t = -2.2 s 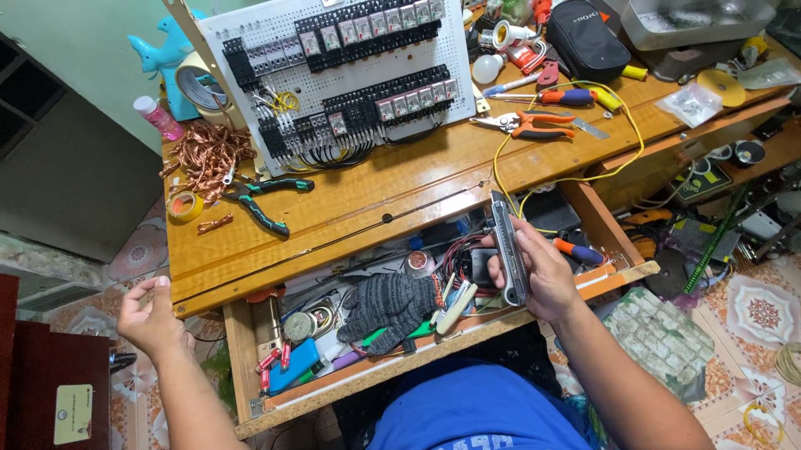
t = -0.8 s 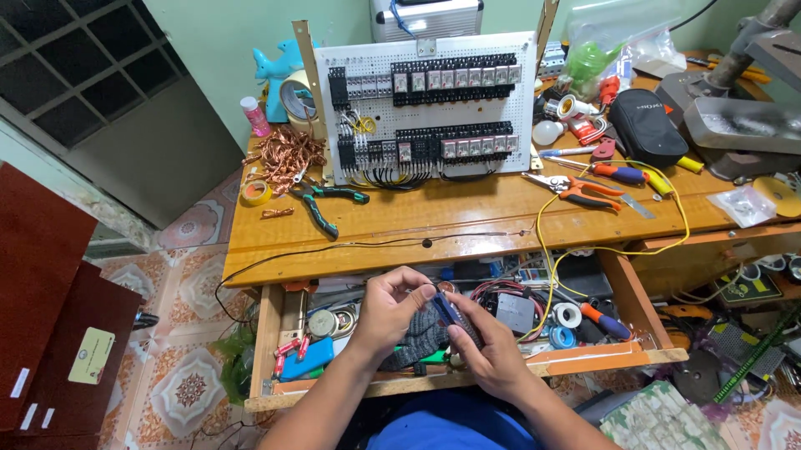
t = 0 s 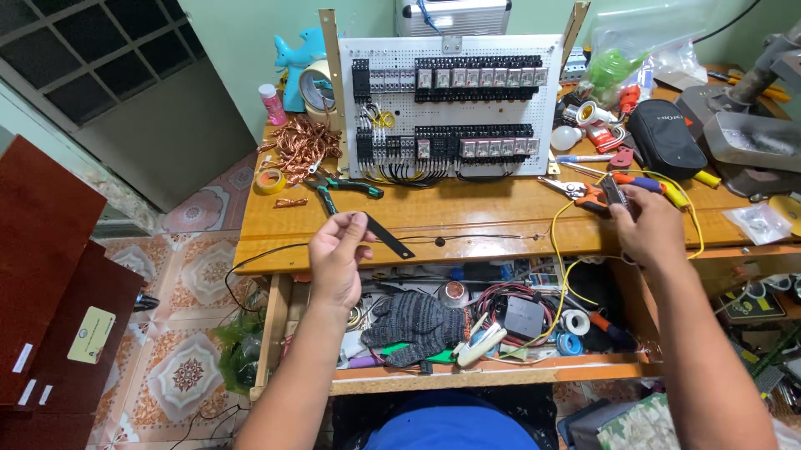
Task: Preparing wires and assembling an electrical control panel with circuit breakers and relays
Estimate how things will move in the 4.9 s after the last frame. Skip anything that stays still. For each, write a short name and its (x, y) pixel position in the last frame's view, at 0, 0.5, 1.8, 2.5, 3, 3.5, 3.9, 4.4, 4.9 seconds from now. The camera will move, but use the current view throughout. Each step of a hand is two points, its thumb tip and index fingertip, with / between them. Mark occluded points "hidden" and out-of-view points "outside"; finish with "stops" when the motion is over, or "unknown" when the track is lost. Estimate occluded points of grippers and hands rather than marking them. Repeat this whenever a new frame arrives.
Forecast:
white utility knife: (616, 204) (609, 237) stops
snap-off knife blade: (387, 236) (464, 247) (534, 258) (533, 256) (529, 252) (507, 249) (534, 250) stops
long black wire: (307, 244) (307, 244) (373, 254) (366, 254) stops
left hand: (361, 214)/(362, 216) (448, 220)/(445, 221) (236, 241)/(231, 253) (227, 234)/(221, 244) stops
right hand: (612, 207)/(621, 188) (527, 255)/(528, 240) (540, 271)/(539, 252) (534, 269)/(537, 251) (532, 263)/(535, 246) (511, 264)/(517, 239) (538, 261)/(541, 243) (533, 260)/(537, 242) (528, 261)/(536, 244)

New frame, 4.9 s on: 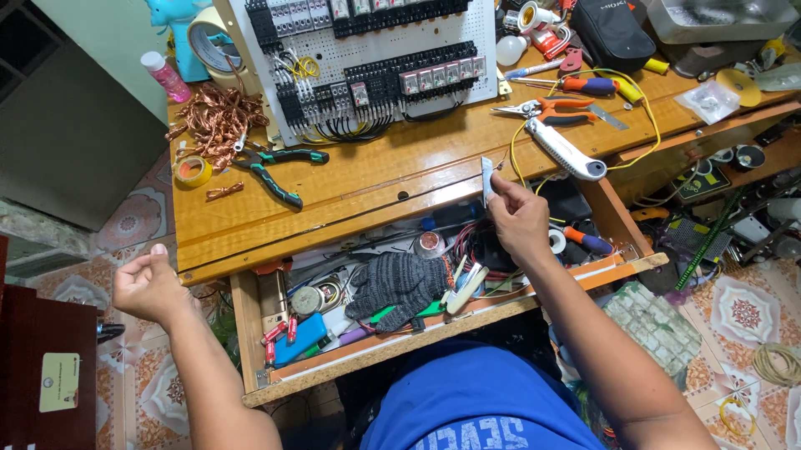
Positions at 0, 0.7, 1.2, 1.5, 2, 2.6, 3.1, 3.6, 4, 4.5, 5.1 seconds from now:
snap-off knife blade: (488, 181) (483, 189) (480, 187) (482, 179) (483, 180) (429, 208) (491, 176) (481, 179) (481, 179) (475, 183) (482, 173)
right hand: (490, 194)/(494, 174) (483, 203)/(489, 181) (481, 202)/(485, 181) (488, 190)/(490, 169) (486, 193)/(489, 170) (431, 224)/(430, 200) (495, 188)/(502, 164) (487, 190)/(486, 169) (483, 190)/(487, 172) (474, 196)/(481, 176) (486, 186)/(488, 164)

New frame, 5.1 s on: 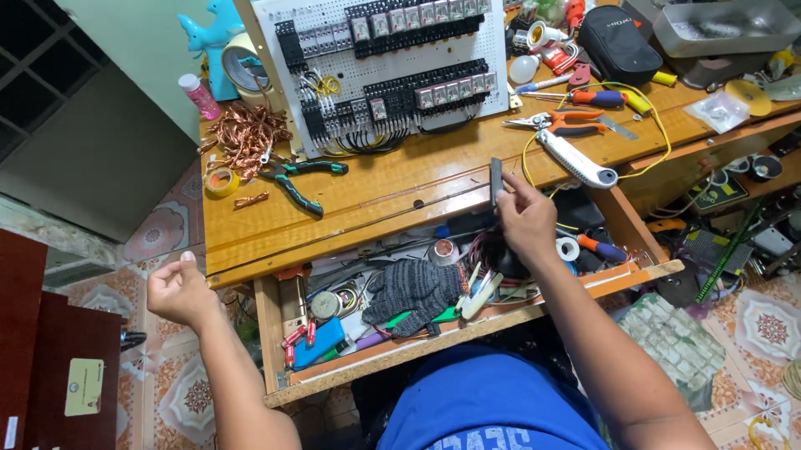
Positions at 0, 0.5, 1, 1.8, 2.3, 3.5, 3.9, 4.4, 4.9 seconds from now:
snap-off knife blade: (496, 181) (494, 186) (491, 191) (484, 199) (484, 201) (484, 190) (482, 192) (472, 203) (470, 204)
right hand: (499, 194)/(501, 172) (496, 200)/(498, 179) (492, 202)/(496, 184) (486, 213)/(489, 194) (484, 214)/(488, 193) (486, 203)/(488, 183) (482, 207)/(487, 187) (472, 220)/(477, 197) (471, 221)/(475, 197)

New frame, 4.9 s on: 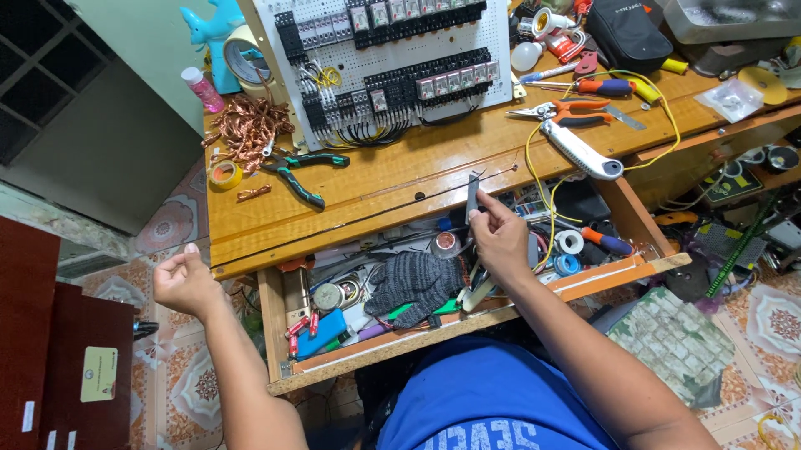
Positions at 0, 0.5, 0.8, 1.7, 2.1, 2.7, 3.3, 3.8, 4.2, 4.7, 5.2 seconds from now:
snap-off knife blade: (472, 198) (479, 195) (476, 183) (459, 200) (457, 204) (461, 191) (410, 209) (474, 185) (457, 192) (445, 202) (437, 210)
right hand: (473, 215)/(477, 191) (483, 211)/(485, 188) (477, 198)/(481, 176) (458, 217)/(462, 196) (459, 220)/(460, 197) (466, 206)/(465, 183) (415, 228)/(413, 204) (478, 194)/(481, 174) (459, 207)/(460, 187) (445, 218)/(448, 199) (438, 227)/(441, 207)

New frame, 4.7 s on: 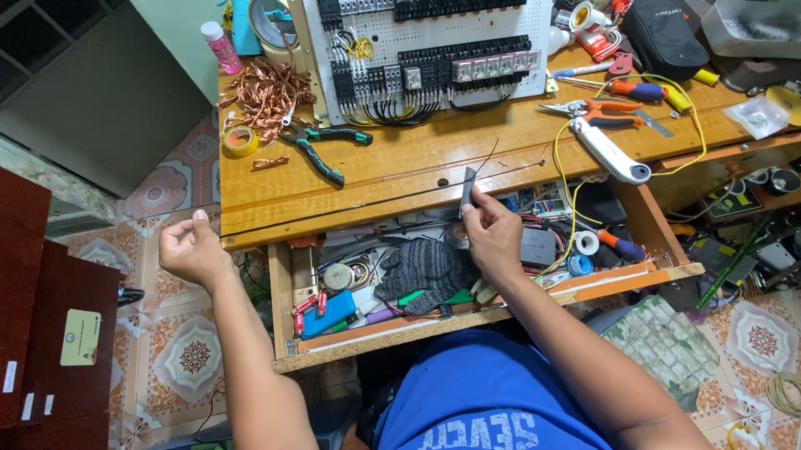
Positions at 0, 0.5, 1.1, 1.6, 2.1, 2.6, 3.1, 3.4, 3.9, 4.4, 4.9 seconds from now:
snap-off knife blade: (467, 191) (456, 199) (473, 185) (461, 185) (461, 180) (461, 185) (460, 190) (461, 190) (451, 196) (429, 198) (465, 139)
right hand: (465, 208)/(469, 188) (456, 216)/(461, 196) (477, 199)/(478, 178) (461, 201)/(465, 179) (463, 194)/(466, 176) (460, 200)/(464, 181) (464, 204)/(467, 183) (463, 203)/(466, 184) (450, 213)/(455, 193) (434, 217)/(432, 192) (479, 153)/(473, 145)

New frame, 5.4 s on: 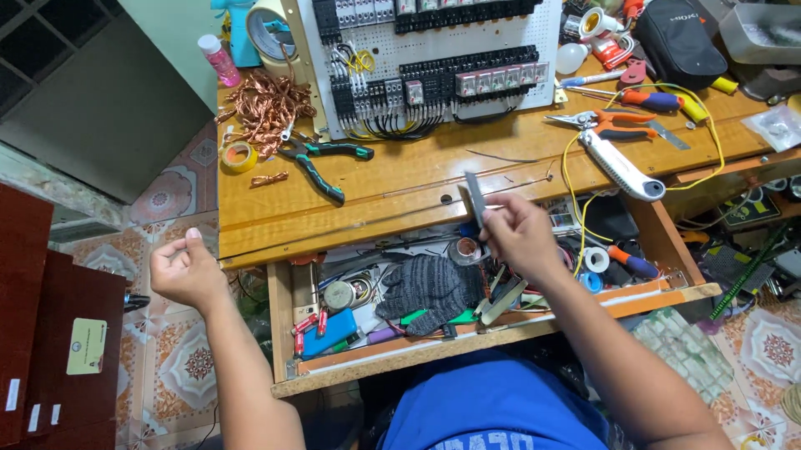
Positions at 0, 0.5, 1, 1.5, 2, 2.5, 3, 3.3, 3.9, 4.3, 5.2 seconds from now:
snap-off knife blade: (477, 200) (467, 211) (464, 207) (463, 208) (439, 213) (462, 211) (461, 213) (459, 213) (455, 208) (452, 208) (442, 219)
left hand: (189, 232)/(183, 241) (191, 229)/(185, 238) (191, 229)/(188, 238) (192, 229)/(187, 237) (190, 229)/(185, 237) (192, 229)/(189, 237) (227, 257)/(216, 261) (222, 241)/(217, 249) stops
right hand: (487, 214)/(483, 199) (477, 228)/(474, 205) (469, 225)/(468, 201) (468, 226)/(467, 203) (448, 232)/(445, 208) (469, 229)/(466, 203) (468, 230)/(466, 208) (465, 230)/(462, 210) (457, 226)/(457, 204) (456, 226)/(458, 202) (443, 234)/(445, 211)

